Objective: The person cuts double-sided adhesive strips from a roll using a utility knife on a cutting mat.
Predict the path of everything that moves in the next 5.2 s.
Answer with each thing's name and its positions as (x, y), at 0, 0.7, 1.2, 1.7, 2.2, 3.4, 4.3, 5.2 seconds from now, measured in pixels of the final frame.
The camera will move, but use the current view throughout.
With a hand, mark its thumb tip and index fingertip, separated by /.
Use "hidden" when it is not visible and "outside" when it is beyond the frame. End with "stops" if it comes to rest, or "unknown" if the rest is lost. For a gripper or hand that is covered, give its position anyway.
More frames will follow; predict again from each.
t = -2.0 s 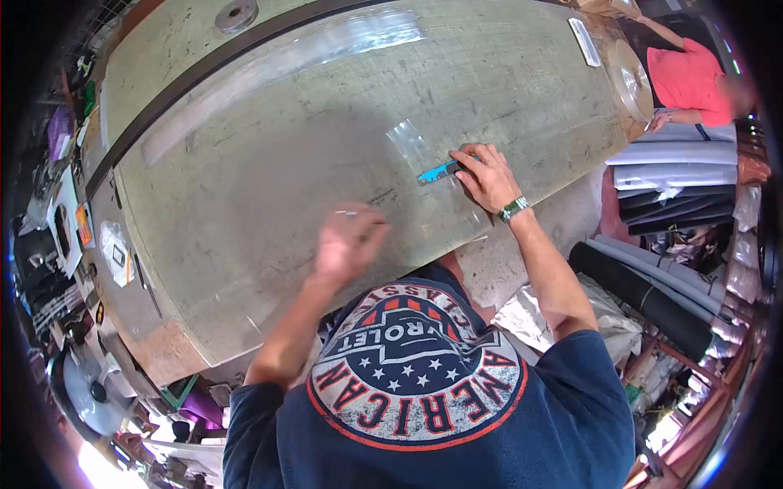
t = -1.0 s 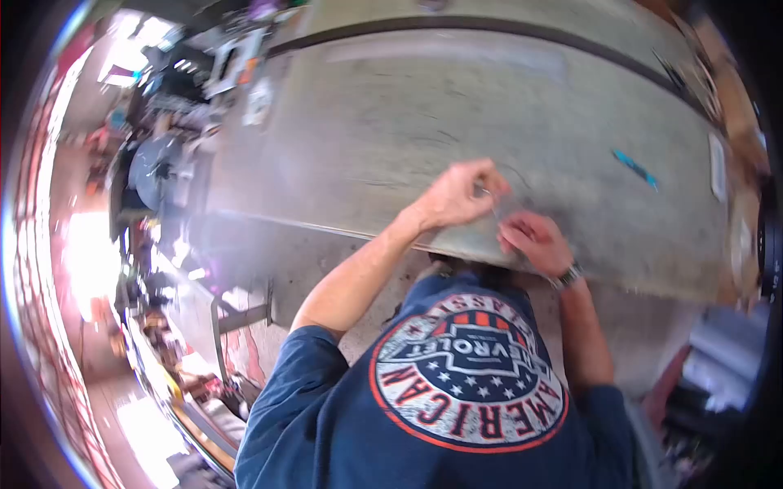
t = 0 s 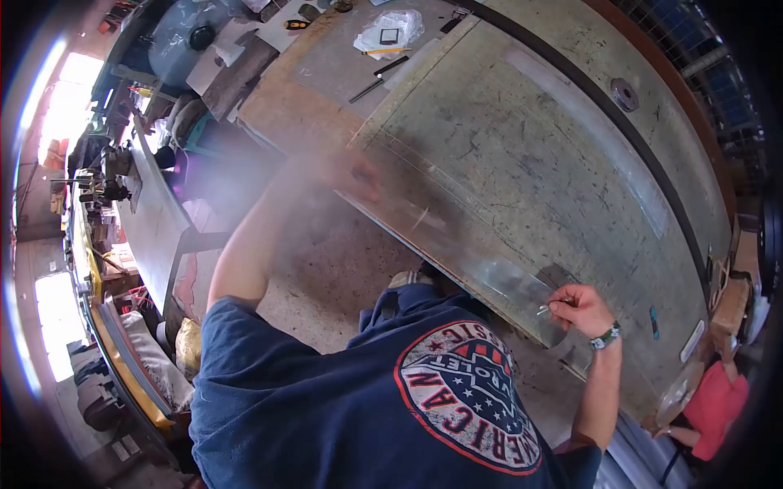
clear adhesive strip: (459, 244) (448, 227) (442, 220) (448, 228) (480, 281) (481, 272) (486, 273) (504, 270)
left hand: (375, 200)/(366, 197) (356, 154)/(342, 142) (354, 157)/(341, 146) (351, 157)/(340, 147) (347, 152)/(339, 142) (340, 148)/(335, 140) (574, 326)/(587, 330) (566, 326)/(579, 330)
right hand: (551, 307)/(551, 305) (551, 309)/(552, 310) (547, 303)/(549, 308) (549, 310)/(553, 315) (579, 352)/(578, 351) (572, 334)/(579, 340) (571, 337)/(586, 338) (573, 336)/(596, 327)

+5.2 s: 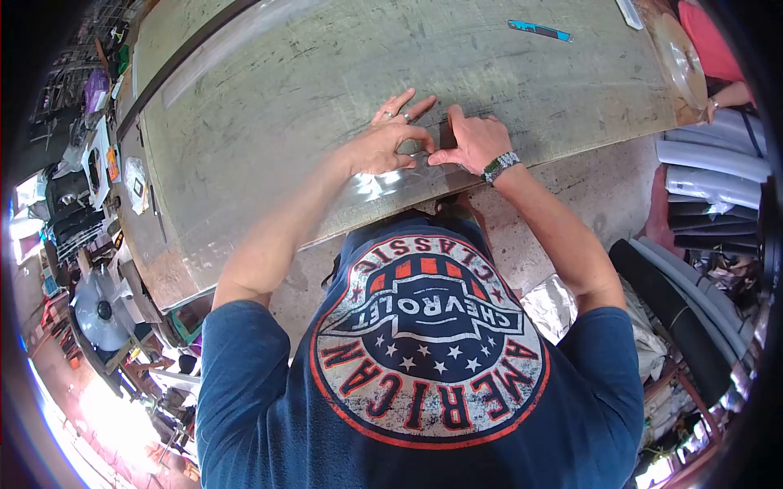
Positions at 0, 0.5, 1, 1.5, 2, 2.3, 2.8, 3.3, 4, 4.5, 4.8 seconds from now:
blue utility knife: (540, 31) (540, 31) (540, 31) (530, 36) (567, 87) (553, 167) (447, 189) (447, 190) (484, 225) (472, 128) (442, 62)
clear adhesive strip: (300, 208) (303, 208) (309, 207) (323, 205) (317, 210) (320, 209) (316, 211) (316, 211) (316, 211) (324, 200) (305, 214)
clear adhesive strip: hidden hidden hidden hidden hidden hidden hidden hidden hidden (480, 168) (500, 127)
left hand: (410, 166)/(428, 150) (408, 165)/(429, 152) (407, 165)/(430, 153) (409, 166)/(430, 153) (407, 166)/(429, 152) (408, 166)/(427, 153) (405, 163)/(425, 152) (406, 162)/(425, 152) (402, 157)/(424, 151) (379, 134)/(381, 117) (369, 148)/(362, 135)
right hand: (429, 164)/(457, 119) (431, 164)/(464, 120) (456, 144)/(482, 110) (539, 38)/(538, 30) (551, 63)/(544, 74) (536, 141)/(511, 150) (427, 175)/(429, 172) (425, 171)/(428, 168) (464, 211)/(459, 190) (473, 128)/(471, 115) (435, 67)/(444, 52)

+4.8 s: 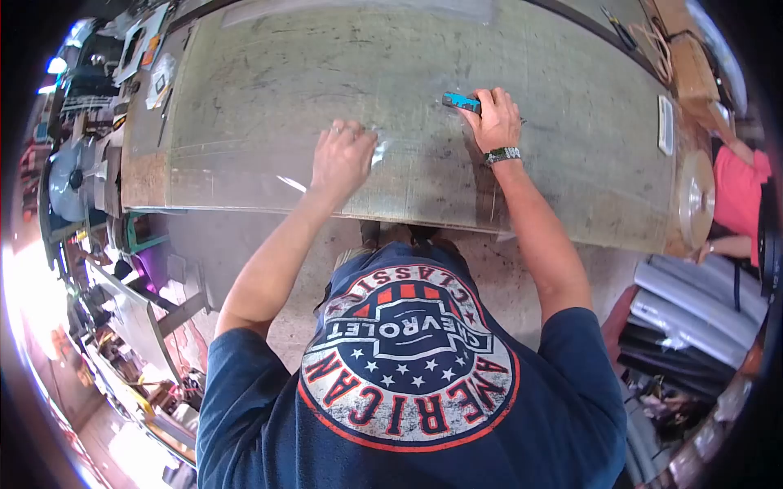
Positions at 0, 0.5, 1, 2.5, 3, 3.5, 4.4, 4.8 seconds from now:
blue utility knife: (471, 106) (462, 97) (472, 99) (472, 99) (471, 97) (523, 92) stops
clear adhesive strip: (289, 181) (277, 193) (325, 119) outside outside hidden hidden hidden
clear adhesive strip: (492, 183) (493, 158) (437, 71) (437, 71) (473, 126) (439, 139) (175, 194) (191, 195)
left hand: (370, 151)/(370, 137) (361, 144)/(362, 121) (333, 75)/(331, 62) (225, 15)/(213, 13) (482, 165)/(497, 152) (442, 125)/(443, 117) (170, 212)/(175, 201) (163, 196)/(164, 194)
right hand: (462, 108)/(476, 99) (444, 104)/(465, 79) (326, 67)/(331, 66) (519, 41)/(524, 44) (492, 94)/(490, 83) (468, 142)/(464, 137) (269, 183)/(275, 177) (323, 172)/(330, 173)

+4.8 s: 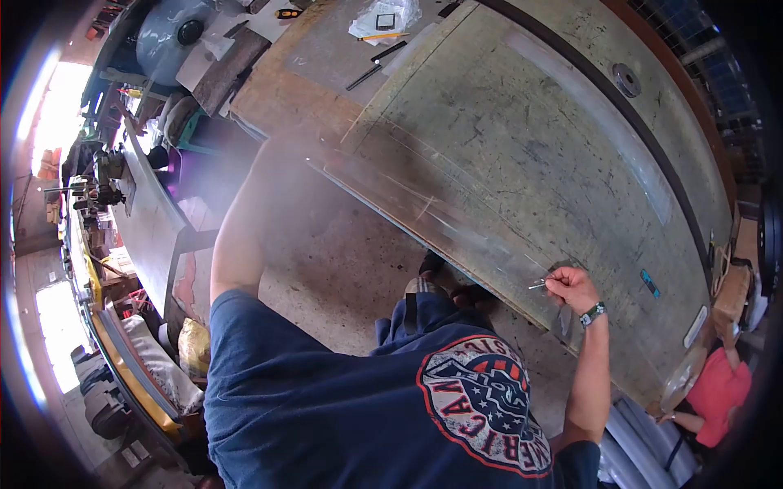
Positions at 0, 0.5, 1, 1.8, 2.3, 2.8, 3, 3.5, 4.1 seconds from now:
clear adhesive strip: (434, 222) (443, 220) (457, 218) (463, 221) (490, 241) (531, 270) stops
left hand: (336, 159)/(332, 154) (349, 147)/(346, 139) (354, 144)/(343, 133) (352, 142)/(344, 130) (340, 139)/(334, 131) (346, 138)/(337, 129) (343, 138)/(335, 130) (343, 138)/(334, 130) (338, 135)/(334, 129)
right hand: (548, 282)/(548, 284) (567, 302)/(569, 302) (572, 304)/(576, 306) (574, 308)/(578, 310) (578, 312)/(582, 313) (588, 320)/(592, 324) (589, 317)/(595, 322) stops

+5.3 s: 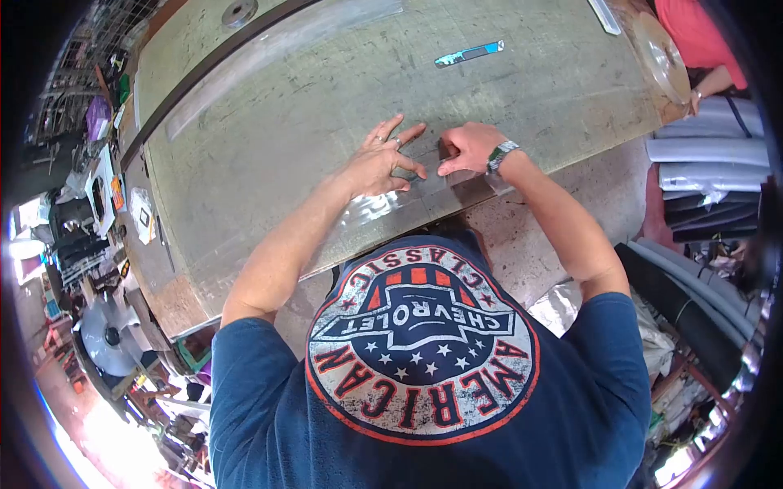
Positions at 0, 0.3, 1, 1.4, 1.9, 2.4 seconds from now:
blue utility knife: (470, 54) (470, 54) (468, 59) (527, 109) (448, 207) (445, 204)
clear adhesive strip: (312, 232) (320, 227) (327, 225) (323, 233) (322, 235) (318, 239)
right hand: (441, 175)/(459, 153) (500, 134)/(514, 124) (477, 63)/(477, 57) (510, 93)/(508, 116) (429, 197)/(429, 192) (423, 195)/(423, 190)

